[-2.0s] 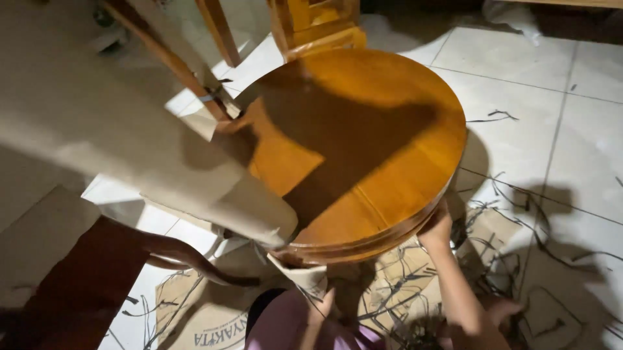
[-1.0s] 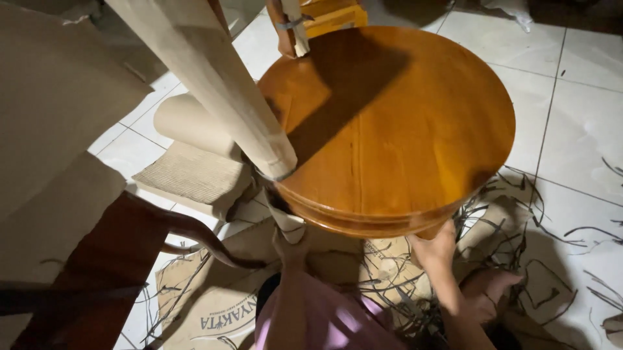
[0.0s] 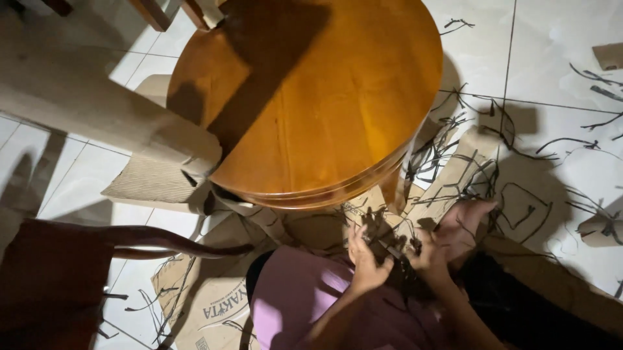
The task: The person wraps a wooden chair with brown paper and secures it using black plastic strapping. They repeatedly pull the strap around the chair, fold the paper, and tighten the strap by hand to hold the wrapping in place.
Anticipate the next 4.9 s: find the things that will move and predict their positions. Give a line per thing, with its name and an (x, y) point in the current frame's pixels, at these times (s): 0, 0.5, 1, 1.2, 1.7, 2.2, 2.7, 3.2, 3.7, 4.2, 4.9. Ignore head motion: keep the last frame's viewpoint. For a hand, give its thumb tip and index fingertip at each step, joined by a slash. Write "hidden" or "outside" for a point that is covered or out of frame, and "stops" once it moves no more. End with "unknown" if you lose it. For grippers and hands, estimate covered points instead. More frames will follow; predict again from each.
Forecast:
brown paper sleeve: (454, 181) (454, 181) (465, 184) (460, 177) (473, 203) (486, 233) (439, 274) (430, 282) (416, 265) (413, 226) (401, 259)
bundle of black strapping: (401, 261) (399, 256) (399, 270) (401, 267) (420, 276) stops
left hand: (389, 259)/(367, 226) (390, 259)/(386, 236) (388, 263)/(389, 244) (386, 260)/(388, 243) (400, 257)/(395, 233) (391, 251)/(393, 237) (408, 252)/(377, 207) (423, 263)/(423, 231) (414, 237)/(417, 212) (412, 218)/(412, 202) (404, 222)/(401, 214)
right hand: (409, 248)/(415, 227) (405, 238)/(411, 236) (388, 224)/(413, 224) (401, 223)/(409, 230) (400, 263)/(394, 253) (454, 254)/(466, 234) (434, 245)/(433, 233) (430, 254)/(466, 217) (424, 230)/(429, 220) (427, 209)/(436, 188) (415, 219)/(408, 213)

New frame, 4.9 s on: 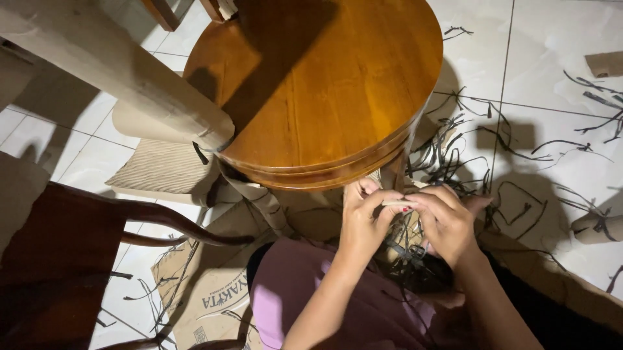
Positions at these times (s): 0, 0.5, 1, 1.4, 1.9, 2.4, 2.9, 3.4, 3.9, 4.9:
brown paper sleeve: (399, 204) (408, 191) (412, 161) (405, 165) (405, 176) (387, 202) (386, 205) (384, 204) (383, 207) (384, 200)
black plastic strap: hidden hidden hidden hidden hidden hidden hidden hidden (392, 248) (439, 216)
left hand: (402, 204)/(399, 196) (394, 183)/(397, 179) (386, 167)/(372, 153) (388, 174)/(380, 159) (392, 177)/(390, 165) (376, 180)/(379, 188) (372, 186)/(366, 177) (390, 221)/(365, 197) (388, 218)/(370, 199) (377, 218)/(383, 214)
right hand: (412, 203)/(405, 197) (423, 187)/(427, 176) (413, 145)/(430, 136) (414, 150)/(421, 141) (404, 156)/(413, 152) (383, 186)/(394, 185) (384, 187)/(390, 184) (402, 200)/(406, 187) (392, 250)/(390, 245) (439, 231)/(441, 237)

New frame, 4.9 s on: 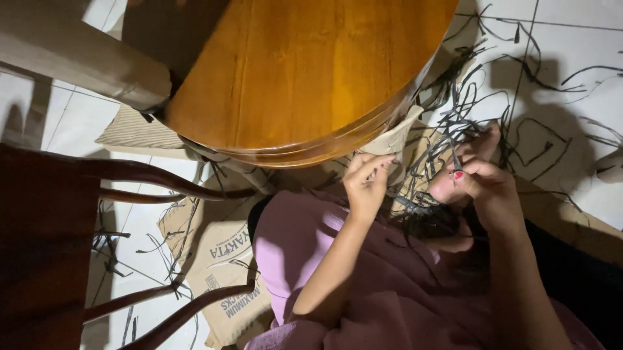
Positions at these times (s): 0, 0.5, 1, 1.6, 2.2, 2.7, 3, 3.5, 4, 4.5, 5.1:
black plastic strap: (455, 157) (405, 153) (413, 154) (394, 152) (374, 156) (373, 153) (367, 153) (386, 157) (404, 149) (403, 154) (386, 157)
left hand: (384, 163)/(391, 158) (395, 162)/(399, 157) (398, 164)/(392, 158) (391, 158)/(382, 162) (359, 147)/(346, 140) (352, 147)/(355, 144) (344, 160)/(352, 167) (391, 178)/(396, 182) (384, 174)/(406, 153) (396, 159)/(406, 153) (392, 156)/(394, 154)
right hand: (453, 174)/(455, 181) (423, 167)/(424, 159) (425, 148)/(425, 146) (405, 133)/(408, 125) (372, 152)/(388, 125) (378, 157)/(385, 127) (371, 148)/(386, 126) (381, 146)/(400, 127) (403, 158)/(402, 162) (401, 166)/(397, 165) (399, 157)/(394, 159)

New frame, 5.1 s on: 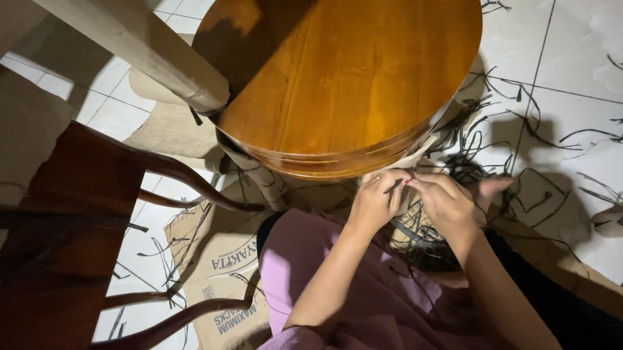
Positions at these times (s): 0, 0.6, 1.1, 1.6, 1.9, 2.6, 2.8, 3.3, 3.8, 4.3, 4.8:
left hand: (406, 181)/(408, 179) (390, 174)/(378, 170) (395, 185)/(396, 185) (383, 187)/(390, 198) (378, 179)/(389, 196) (361, 176)/(370, 175) (389, 184)/(387, 175) (392, 175)/(399, 172) (399, 173)/(406, 176) (401, 178)/(404, 178) (403, 171)/(398, 173)
right hand: (414, 182)/(409, 183) (405, 182)/(404, 182) (406, 182)/(401, 186) (404, 178)/(404, 179) (416, 174)/(416, 185) (412, 177)/(411, 181) (411, 173)/(413, 178) (410, 171)/(413, 178) (413, 179)/(419, 185) (399, 176)/(401, 177) (413, 173)/(403, 173)

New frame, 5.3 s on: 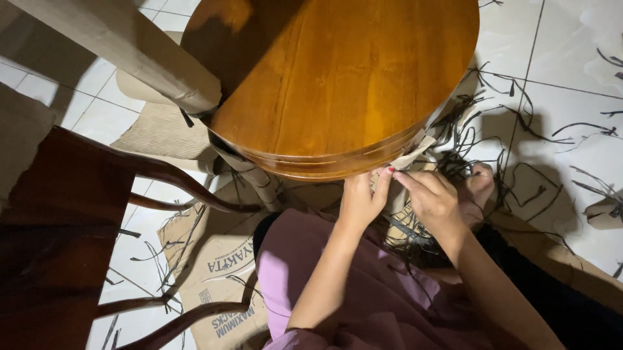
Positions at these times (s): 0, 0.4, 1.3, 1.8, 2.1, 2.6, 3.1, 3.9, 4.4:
left hand: (393, 172)/(391, 171) (392, 180)/(380, 176) (394, 181)/(375, 170) (386, 184)/(366, 188) (380, 173)/(368, 181) (384, 237)/(382, 229) (384, 267)/(381, 270) (396, 249)/(394, 236) (400, 229)/(401, 228)
right hand: (410, 176)/(395, 176) (409, 175)/(397, 175) (396, 182)/(396, 174) (396, 184)/(398, 183) (409, 175)/(411, 175) (440, 232)/(434, 228) (374, 231)/(374, 226) (420, 219)/(420, 233) (430, 227)/(427, 229)

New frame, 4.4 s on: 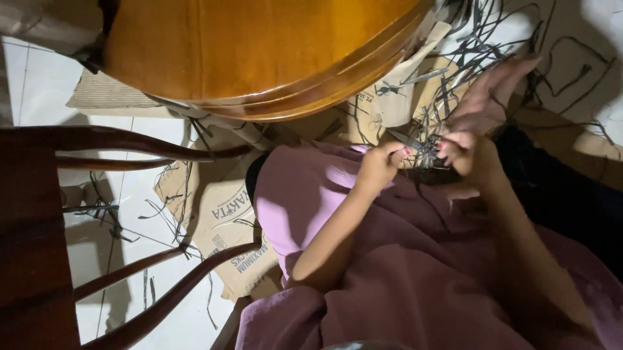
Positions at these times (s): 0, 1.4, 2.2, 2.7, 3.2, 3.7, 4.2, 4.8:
black plastic strap: (424, 151) (434, 152) (436, 138) (482, 109) (414, 96) (403, 106) (397, 121) (398, 131)
left hand: (406, 151)/(408, 148) (404, 146)/(411, 135) (404, 162)/(411, 158) (362, 163)/(359, 131) (371, 94)/(377, 95) (349, 105)/(350, 103) (375, 136)/(377, 144) (396, 124)/(408, 121)
right hand: (442, 143)/(439, 145) (464, 151)/(464, 148) (466, 126)/(460, 125) (514, 92)/(508, 90) (423, 81)/(416, 76) (418, 90)/(415, 89) (412, 112)/(408, 108) (404, 137)/(395, 139)

